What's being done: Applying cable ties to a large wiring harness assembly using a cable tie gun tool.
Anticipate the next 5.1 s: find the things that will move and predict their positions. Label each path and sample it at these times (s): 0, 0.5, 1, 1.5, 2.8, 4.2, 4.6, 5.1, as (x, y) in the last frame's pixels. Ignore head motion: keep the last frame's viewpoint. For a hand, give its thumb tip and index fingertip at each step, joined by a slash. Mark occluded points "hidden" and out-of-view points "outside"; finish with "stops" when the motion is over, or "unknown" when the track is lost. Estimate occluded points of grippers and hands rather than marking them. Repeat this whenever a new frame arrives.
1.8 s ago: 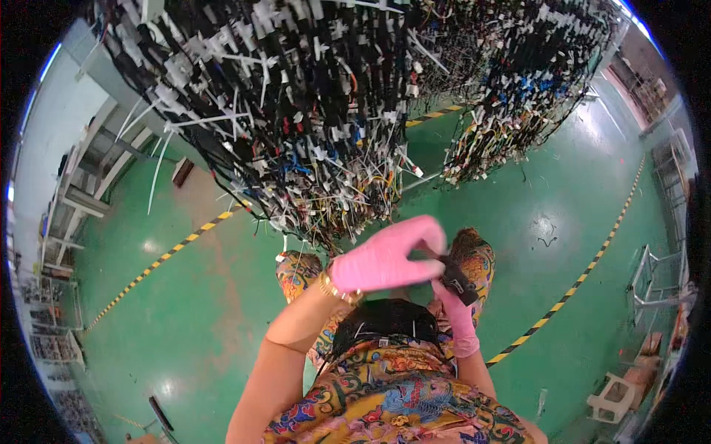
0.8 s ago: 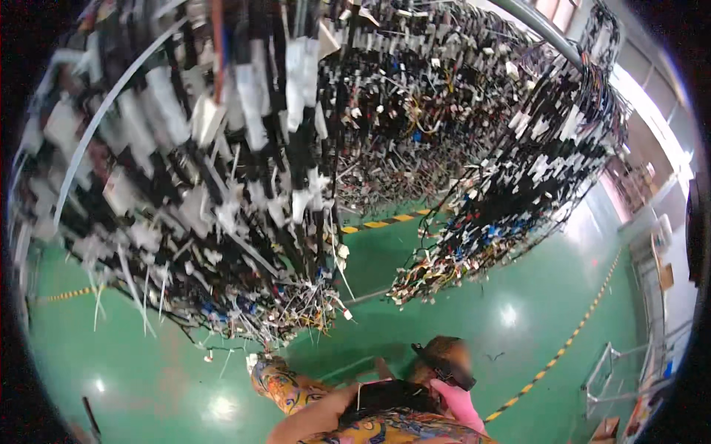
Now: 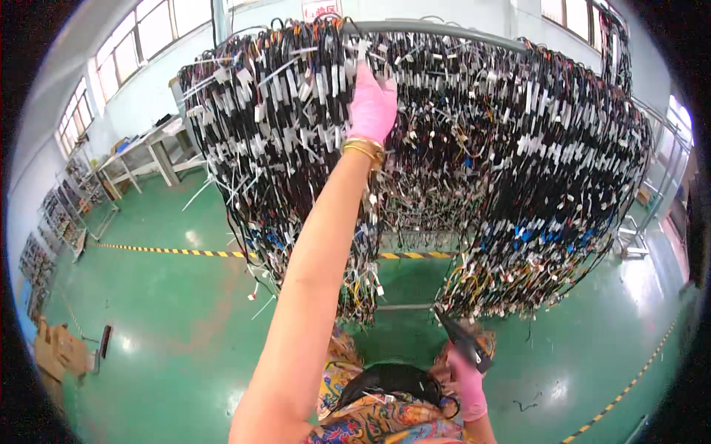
black cable tie gun with red trigger: (464, 341) (487, 335) (510, 301) (552, 228) (506, 90) (521, 221) (497, 237) (489, 244)
black wiring harness with white tags: (370, 166) (447, 137) (447, 148) (427, 143) (432, 140) (420, 186) (419, 194) (423, 192)
left hand: (394, 79)/(363, 62) (527, 58)/(518, 60) (461, 146)/(468, 157) (451, 31)/(438, 28) (442, 37)/(442, 48) (414, 169)/(435, 174) (414, 207)/(423, 201) (415, 207)/(416, 193)
right hand: (448, 358)/(448, 354) (471, 349)/(472, 343) (495, 309)/(504, 306) (535, 235)/(550, 219) (483, 107)/(477, 94) (496, 236)/(500, 207) (482, 263)/(479, 231) (486, 252)/(480, 225)

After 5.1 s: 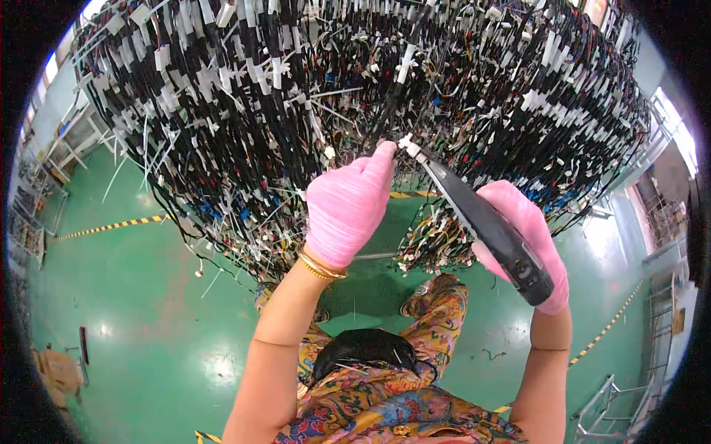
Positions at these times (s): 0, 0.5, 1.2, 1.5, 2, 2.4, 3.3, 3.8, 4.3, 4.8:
black cable tie gun with red trigger: (489, 228) (482, 228) (456, 230) (515, 228) (516, 257) (480, 273) (426, 283) (420, 281) (421, 286) (432, 299)
black wiring harness with white tags: (398, 147) (409, 148) (427, 162) (398, 153) (398, 153) (402, 177) (382, 195) (384, 196) (378, 192) (382, 217)
left hand: (386, 167)/(388, 148) (403, 171)/(402, 154) (437, 197)/(427, 196) (460, 263)/(459, 232) (366, 204)/(363, 196) (392, 215)/(398, 212) (387, 242)/(384, 237) (387, 241)/(385, 242) (386, 248)/(384, 249) (363, 273)/(376, 274)
right hand: (483, 238)/(479, 201) (468, 225)/(473, 225) (472, 246)/(475, 210) (502, 231)/(525, 208) (491, 266)/(520, 242) (454, 287)/(463, 262) (433, 291)/(426, 267) (430, 289)/(425, 266) (435, 295)/(433, 270) (420, 318)/(426, 289)

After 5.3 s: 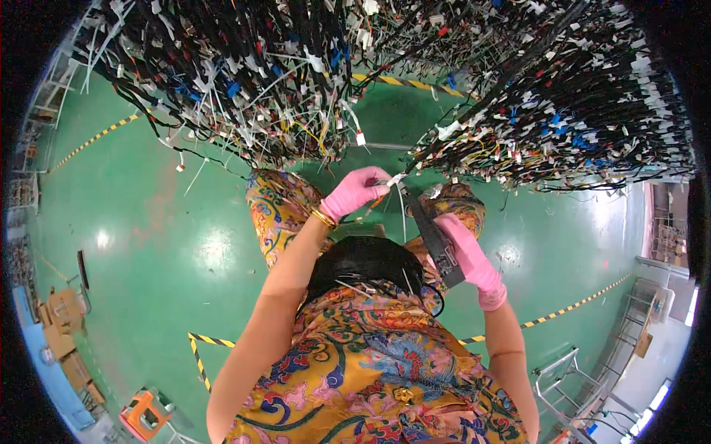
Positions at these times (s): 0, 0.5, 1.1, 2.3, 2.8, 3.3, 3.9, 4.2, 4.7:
black cable tie gun with red trigger: (433, 239) (429, 229) (459, 170) (493, 180) (585, 160) (611, 161) (568, 174) (534, 176) (534, 190)
black wiring harness with white tags: (455, 124) (451, 127) (471, 101) (489, 147) (515, 156) (550, 145) (591, 163) (594, 118) (568, 56)
left hand: (389, 191)/(390, 185) (393, 183)/(392, 176) (418, 120)/(413, 112) (423, 162)/(422, 159) (389, 141)/(404, 176) (430, 215)/(444, 168) (438, 110)/(424, 61) (468, 68)/(459, 47) (491, 121)/(484, 107)
right hand: (430, 254)/(435, 222) (441, 240)/(433, 210) (444, 182)/(454, 173) (459, 199)/(475, 161) (566, 153)/(565, 124) (619, 177)/(612, 141) (548, 181)/(536, 168) (513, 182)/(514, 164) (512, 204)/(518, 180)

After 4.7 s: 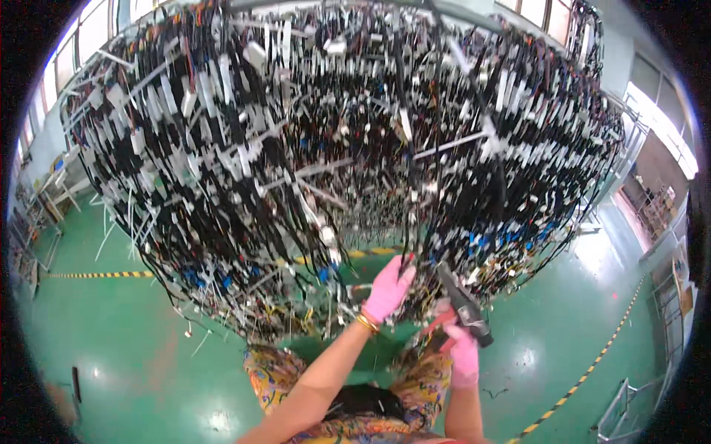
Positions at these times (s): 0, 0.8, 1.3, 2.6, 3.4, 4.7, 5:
black cable tie gun with red trigger: (463, 305) (474, 276) (459, 279) (400, 365) (395, 359) (399, 363) (401, 366)
black wiring harness with white tags: (411, 211) (441, 301) (424, 305) (368, 297) stops
left hand: (415, 270)/(409, 260) (370, 315)/(376, 309) (385, 332)/(385, 329) (353, 334)/(351, 329) (349, 329)/(353, 326) (355, 332)/(351, 329) (355, 331)/(350, 326)
right hand: (448, 325)/(448, 305) (483, 307)/(463, 272) (468, 309)/(449, 285) (393, 381)/(391, 353) (411, 365)/(401, 341) (392, 375)/(392, 350) (393, 375)/(395, 360)

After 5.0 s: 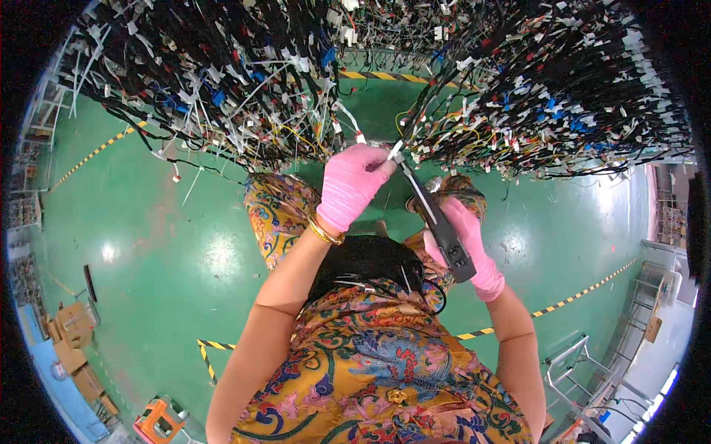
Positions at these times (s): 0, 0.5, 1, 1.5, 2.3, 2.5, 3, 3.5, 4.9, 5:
black cable tie gun with red trigger: (440, 226) (445, 221) (458, 218) (448, 224) (488, 239) (485, 241) (490, 231) (457, 223) (446, 216) (448, 217)
black wiring harness with white tags: (417, 120) (414, 121) (408, 116) (413, 119) (426, 111) (412, 101) (413, 103) (412, 74) stops
left hand: (392, 167)/(386, 158) (386, 170)/(383, 159) (375, 163)/(375, 154) (379, 164)/(379, 154) (433, 162)/(427, 158) (438, 160)/(435, 153) (434, 167)/(438, 163) (418, 159)/(425, 154) (382, 134)/(388, 121) (381, 133)/(387, 120)
right hand: (427, 235)/(434, 217) (434, 229)/(437, 212) (440, 238)/(439, 209) (436, 240)/(441, 206) (468, 262)/(470, 237) (462, 255)/(464, 228) (474, 249)/(466, 226) (439, 239)/(433, 216) (426, 226)/(446, 197) (425, 230)/(443, 199)

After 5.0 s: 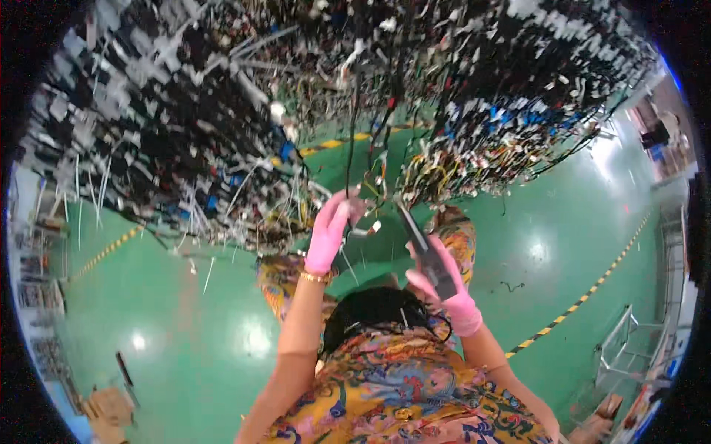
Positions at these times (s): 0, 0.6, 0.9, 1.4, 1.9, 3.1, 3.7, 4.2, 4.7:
black cable tie gun with red trigger: (427, 255) (394, 258) (401, 245) (447, 227) (470, 230) (504, 40) (478, 61) (419, 79) (425, 82)
black wiring harness with white tags: (358, 139) (373, 131) (377, 119) (388, 51) (370, 38) (311, 42) (278, 46) (314, 41) (332, 51)
left hand: (348, 201)/(353, 187) (386, 219)/(373, 227) (380, 229)/(371, 233) (374, 119)/(340, 83) outside outside outside outside (389, 27)/(374, 8)
right hand: (410, 273)/(418, 241) (412, 270)/(407, 237) (420, 257)/(418, 229) (434, 241)/(452, 223) (452, 247)/(464, 223) (485, 86)/(449, 32) (457, 93)/(435, 55) (451, 102)/(438, 43) (460, 118)/(465, 53)

